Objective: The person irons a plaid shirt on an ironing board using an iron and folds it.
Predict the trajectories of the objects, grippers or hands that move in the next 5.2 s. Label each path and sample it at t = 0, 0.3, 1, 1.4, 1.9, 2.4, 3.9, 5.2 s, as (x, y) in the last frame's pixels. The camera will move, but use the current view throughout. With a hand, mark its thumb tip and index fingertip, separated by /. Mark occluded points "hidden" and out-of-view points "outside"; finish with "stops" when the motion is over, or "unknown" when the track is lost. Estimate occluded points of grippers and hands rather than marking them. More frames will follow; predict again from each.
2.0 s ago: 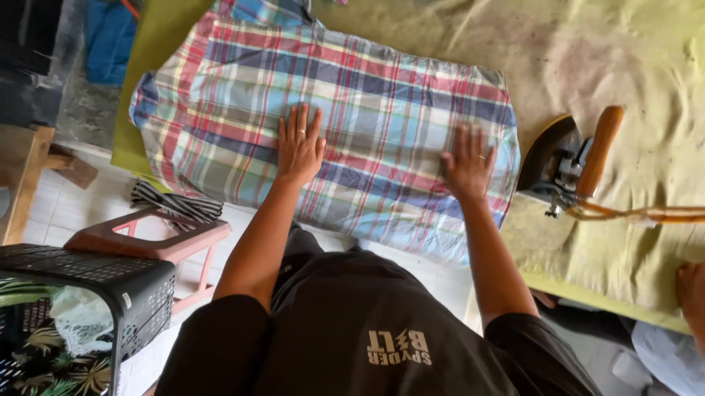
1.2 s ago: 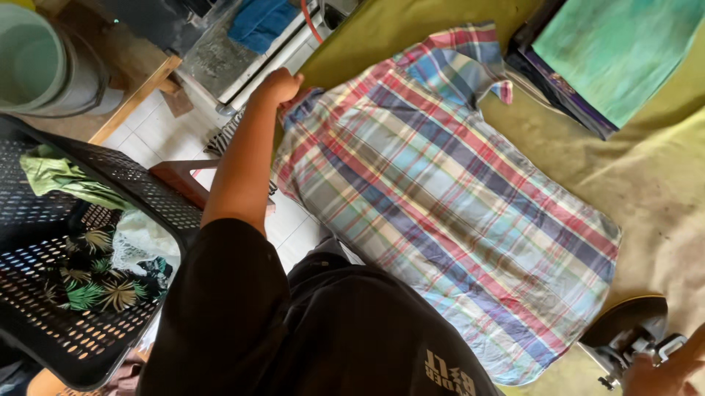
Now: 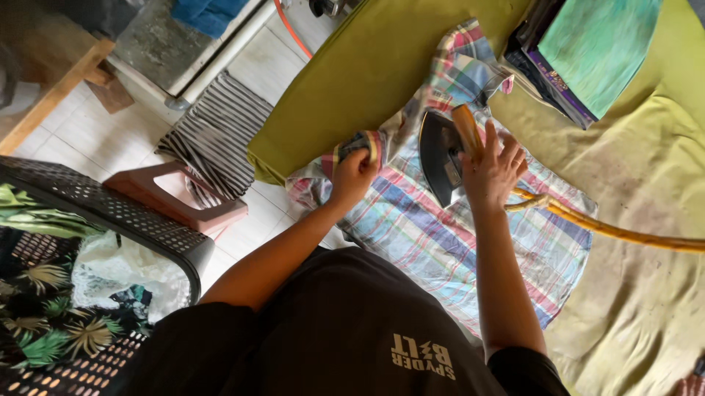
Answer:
plaid short-sleeved shirt: (457, 215) (457, 221) (459, 216) (462, 218) (444, 204) (457, 191) (435, 180) (445, 193)
black iron with wooden handle: (454, 154) (463, 154) (463, 154) (463, 154) (456, 154) (455, 154) (411, 92) (360, 185)
left hand: (378, 161)/(372, 165) (387, 176)/(377, 172) (395, 189)/(397, 182) (403, 168)/(406, 146) (353, 85)/(344, 82) (436, 82)/(411, 84) (311, 116)/(293, 98) (254, 183)/(255, 184)
right hand: (462, 148)/(482, 134) (388, 154)/(391, 145) (413, 144)/(413, 139) (410, 147)/(412, 129) (465, 139)/(476, 122) (468, 152)/(481, 125) (422, 82)/(430, 56) (367, 191)/(360, 160)

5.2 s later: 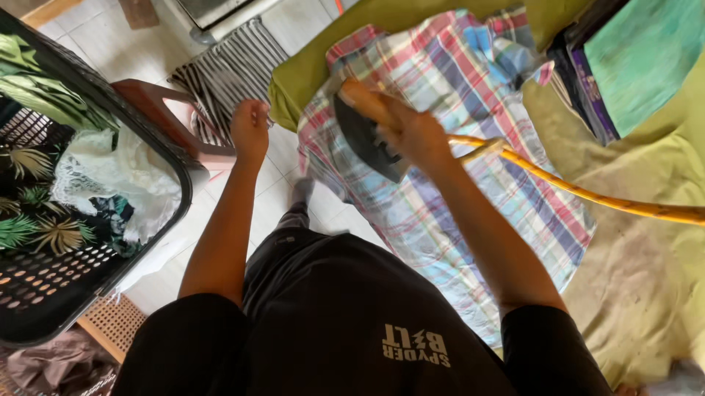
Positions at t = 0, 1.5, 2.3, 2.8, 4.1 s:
black iron with wooden handle: (372, 130) (393, 243) (453, 282) (573, 324) (507, 178)
left hand: (264, 108)/(264, 111) (316, 88)/(304, 91) (320, 54)/(309, 60) (319, 51)/(311, 43) (430, 11)/(421, 12)
right hand: (379, 133)/(379, 99) (407, 247)/(413, 221) (462, 298)/(471, 271) (582, 333)/(587, 336) (523, 193)/(534, 170)

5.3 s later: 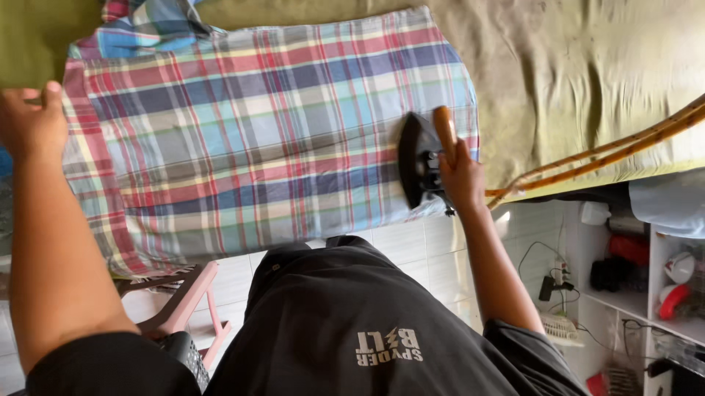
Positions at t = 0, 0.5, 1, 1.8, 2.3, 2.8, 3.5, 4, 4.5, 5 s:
plaid short-sleeved shirt: (270, 137) (270, 137) (270, 137) (270, 137) (282, 159) (329, 176) (332, 202) (294, 167) (287, 150) (285, 147)
black iron with wooden handle: (427, 160) (490, 150) (314, 210) (267, 231) (511, 177) (519, 169) (535, 153) stops
left hand: (55, 84)/(41, 105) (80, 255)/(80, 265) (103, 259)/(103, 262) (158, 280)/(148, 269) (216, 290)/(208, 300) (181, 353)/(182, 372) (173, 378)/(158, 376) (13, 301)/(10, 249) (111, 267)/(94, 251) (320, 204)/(299, 179)
right hand: (445, 157)/(463, 140) (504, 161)/(516, 160) (313, 235)/(300, 213) (257, 257)/(250, 230) (523, 175)/(532, 174) unknown

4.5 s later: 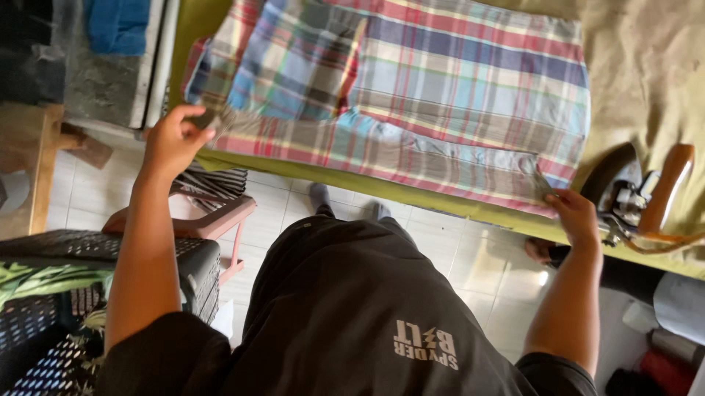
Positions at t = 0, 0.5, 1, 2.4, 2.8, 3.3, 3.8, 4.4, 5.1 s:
black iron with wooden handle: (630, 196) (630, 196) (627, 181) (284, 162) (260, 166) (422, 172) (575, 178) (609, 168) (615, 169)
left hand: (212, 133)/(203, 113) (404, 157)/(397, 124) (269, 151)/(246, 135) (186, 175)/(155, 172) (234, 256)/(218, 255) (308, 308)/(307, 302) (285, 138)/(289, 119) (268, 16)/(262, 1) (245, 102)/(232, 98)
right hand: (545, 196)/(546, 195) (444, 182)/(468, 153) (637, 186)/(687, 160) (285, 167)/(259, 135) (253, 174)/(219, 150) (435, 188)/(434, 152) (608, 181)/(622, 172) (639, 166)/(668, 154) (632, 155)/(664, 149)

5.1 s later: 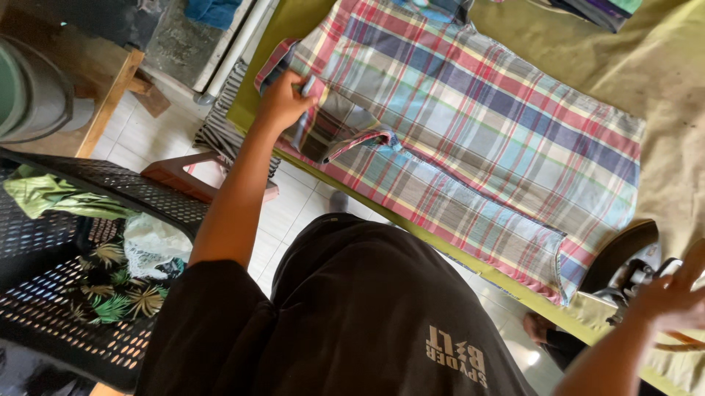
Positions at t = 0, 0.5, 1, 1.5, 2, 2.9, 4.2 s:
plaid short-sleeved shirt: (457, 143) (459, 142) (448, 141) (456, 125) (460, 133) (444, 164) (423, 156)
left hand: (314, 97)/(304, 90) (316, 72)/(311, 60) (321, 65)/(321, 56) (337, 19)/(336, 0) outside (318, 26)/outside (318, 28)/(304, 42)
right hand: (667, 267)/(703, 273) (372, 159)/(353, 144) (397, 147)/(386, 148) (519, 156)/(525, 138) (608, 127)/(627, 104) (578, 235)/(574, 204) (566, 179)/(605, 168)

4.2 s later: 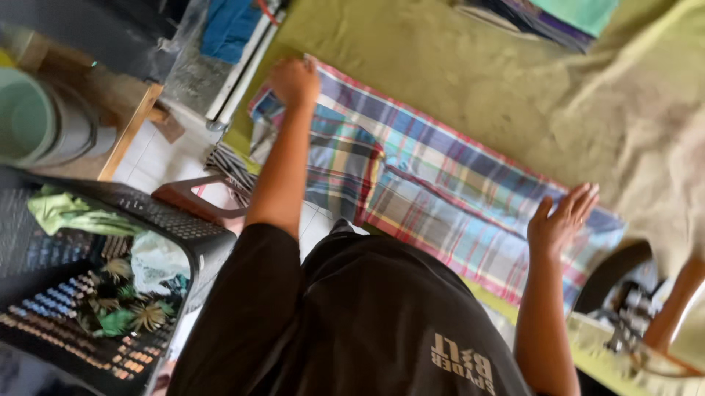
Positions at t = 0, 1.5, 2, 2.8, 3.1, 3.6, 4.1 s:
plaid short-sleeved shirt: (424, 181) (424, 181) (392, 175) (398, 162) (409, 176) (439, 195) (419, 178)
black iron with wooden handle: (637, 291) (503, 182) (388, 107) (461, 155) (611, 252) (637, 286) (663, 267)
left hand: (310, 56)/(299, 68) (302, 33)/(295, 41) (302, 183)/(284, 181) (287, 191)/(288, 187) (310, 107)/(306, 88) (313, 110)/(318, 90) (389, 129)/(375, 93)
right hand: (550, 197)/(587, 186) (514, 180)/(519, 151) (390, 98)/(388, 69) (473, 149)/(489, 117) (636, 253)/(662, 252) (668, 279)/(665, 279) (667, 282)/outside

